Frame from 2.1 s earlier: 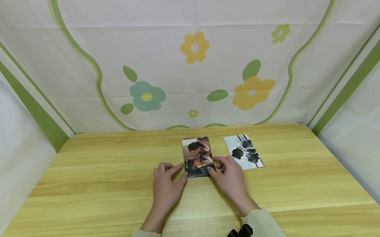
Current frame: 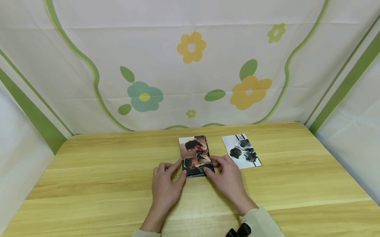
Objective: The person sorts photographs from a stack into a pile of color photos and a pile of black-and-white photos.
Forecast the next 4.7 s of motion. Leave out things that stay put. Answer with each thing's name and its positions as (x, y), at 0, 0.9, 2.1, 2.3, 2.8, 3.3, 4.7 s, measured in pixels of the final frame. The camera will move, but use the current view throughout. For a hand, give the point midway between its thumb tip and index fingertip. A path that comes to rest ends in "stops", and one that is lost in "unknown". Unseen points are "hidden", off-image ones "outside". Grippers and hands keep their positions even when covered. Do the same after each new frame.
warm-toned color photo of a couple in close-up: (196, 155) (192, 151) (147, 155) (148, 158) stops
left hand: (183, 167) (178, 162) (130, 168) (131, 169) (133, 169) (132, 167) (179, 167)
right hand: (207, 164) (205, 161) (160, 167) (160, 168) (160, 170) (156, 173) (215, 156)

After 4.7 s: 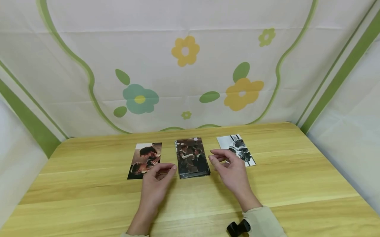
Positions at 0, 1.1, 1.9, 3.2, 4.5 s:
dark color photo of two people in a room: (192, 157) (192, 157) (192, 155) (192, 154) (188, 148)
left hand: (175, 168) (179, 171) (181, 168) (180, 166) (173, 160)
right hand: (211, 156) (206, 161) (204, 162) (204, 163) (201, 159)

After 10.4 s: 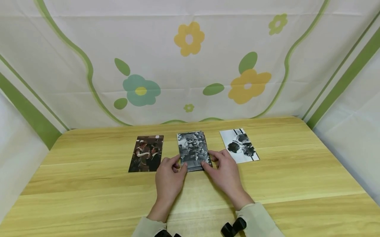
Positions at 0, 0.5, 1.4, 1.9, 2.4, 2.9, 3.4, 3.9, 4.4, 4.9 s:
black-and-white photo of a crowd: (194, 149) (194, 149) (194, 148) (195, 144) (196, 142) (223, 138) (246, 138) (238, 145) stops
left hand: (182, 161) (182, 161) (182, 160) (182, 157) (184, 154) (214, 149) (239, 149) (233, 155) stops
right hand: (205, 159) (205, 159) (205, 158) (206, 154) (209, 151) (239, 142) (263, 141) (255, 149) stops

